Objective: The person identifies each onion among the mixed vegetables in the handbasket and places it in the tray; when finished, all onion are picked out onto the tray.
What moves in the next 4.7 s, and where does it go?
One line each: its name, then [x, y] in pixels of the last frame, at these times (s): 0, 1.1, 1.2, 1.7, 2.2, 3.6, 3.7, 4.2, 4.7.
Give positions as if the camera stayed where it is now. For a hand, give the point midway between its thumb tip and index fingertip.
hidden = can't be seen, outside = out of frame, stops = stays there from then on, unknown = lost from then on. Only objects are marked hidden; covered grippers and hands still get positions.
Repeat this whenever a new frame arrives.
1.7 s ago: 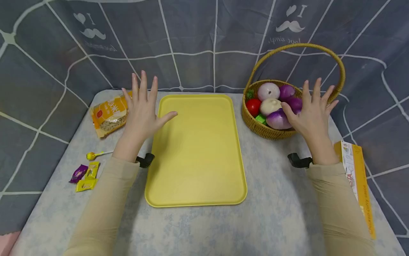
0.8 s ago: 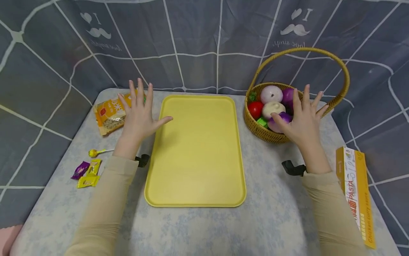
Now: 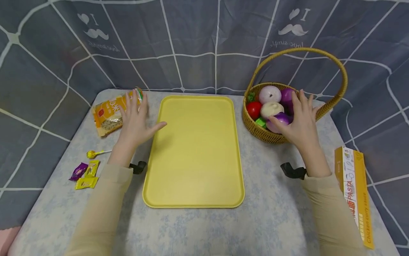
pale lilac and purple onion: [277, 123] [273, 114] [264, 110] [190, 105] [175, 108] stops
left hand: [153, 107] [153, 143] stops
right hand: [279, 105] [268, 112] [258, 108] [190, 103] [176, 105] [294, 111] [299, 113] [295, 119] [295, 115]

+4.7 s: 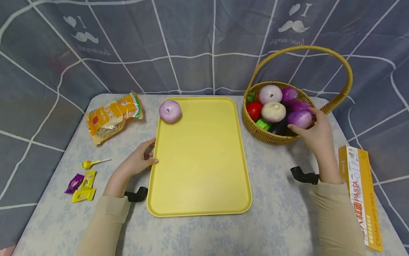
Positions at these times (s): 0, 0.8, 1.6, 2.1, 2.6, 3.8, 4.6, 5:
violet onion with pale underside: [300, 119] [210, 108] [200, 110] stops
cream white onion: [273, 112] [273, 112] [273, 112] [273, 112] [273, 112] [274, 111] [225, 110] [219, 117]
right hand: [297, 115] [209, 107] [200, 109] [216, 104] [270, 104] [272, 109] [224, 107] [217, 113]

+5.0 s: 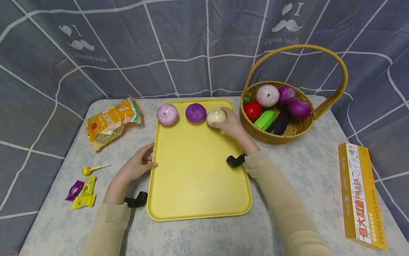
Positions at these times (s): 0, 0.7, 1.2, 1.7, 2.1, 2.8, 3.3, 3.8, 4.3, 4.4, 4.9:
large magenta onion: [299, 109] [299, 109] [299, 109] [296, 108] [294, 107] [252, 113] [186, 135] [171, 141] [166, 142] stops
right hand: [215, 114] [233, 105] [289, 101] [292, 106] [294, 106] [251, 111] [187, 130] [174, 135] [197, 120] [210, 114] [265, 90]

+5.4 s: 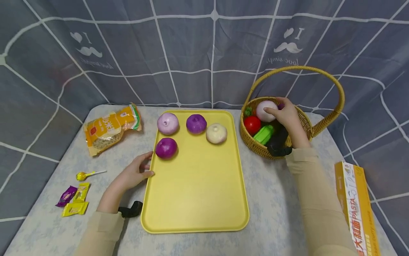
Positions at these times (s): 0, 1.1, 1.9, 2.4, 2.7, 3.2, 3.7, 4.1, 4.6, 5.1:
pinkish white onion: [267, 111] [272, 112] [200, 143] [187, 148] stops
small purple onion: [285, 112] [285, 112] [285, 112] [285, 112] [285, 112] [285, 112] [285, 112] [284, 113] [283, 114] [276, 121]
right hand: [269, 102] [273, 107] [201, 138] [187, 143] [191, 140] [242, 113] [288, 100] [288, 107] [284, 110] [277, 117]

